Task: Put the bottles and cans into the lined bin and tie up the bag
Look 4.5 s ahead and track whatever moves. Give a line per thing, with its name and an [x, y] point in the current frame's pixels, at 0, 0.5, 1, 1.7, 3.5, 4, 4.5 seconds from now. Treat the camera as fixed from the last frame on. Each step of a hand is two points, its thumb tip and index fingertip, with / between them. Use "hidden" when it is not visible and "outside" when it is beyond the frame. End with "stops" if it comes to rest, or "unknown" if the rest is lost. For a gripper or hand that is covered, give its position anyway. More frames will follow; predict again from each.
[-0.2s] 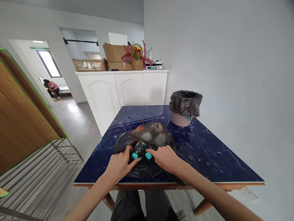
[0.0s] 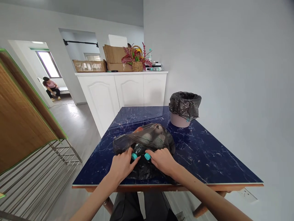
black plastic bag: [145, 149] [145, 149] [145, 149] [145, 149] [142, 155] [140, 152] [139, 153]
clear bottle with teal cap: [138, 150] [135, 154] [111, 147] [108, 127] stops
clear bottle with teal cap: [150, 152] [151, 152] [150, 153] [151, 154] [94, 138] [98, 134] [102, 131]
orange drink can: [138, 131] [138, 131] [138, 131] [138, 131] [138, 131] [130, 131] hidden
left hand: [138, 157]/[131, 153] [131, 154]/[126, 150] [101, 138]/[99, 134] [107, 113]/[106, 112] [103, 138]/[94, 134] unknown
right hand: [153, 157]/[147, 151] [153, 159]/[146, 152] [153, 159]/[146, 153] [153, 160]/[146, 154] [141, 146]/[132, 138] [135, 135]/[133, 139] [134, 141]/[129, 140]

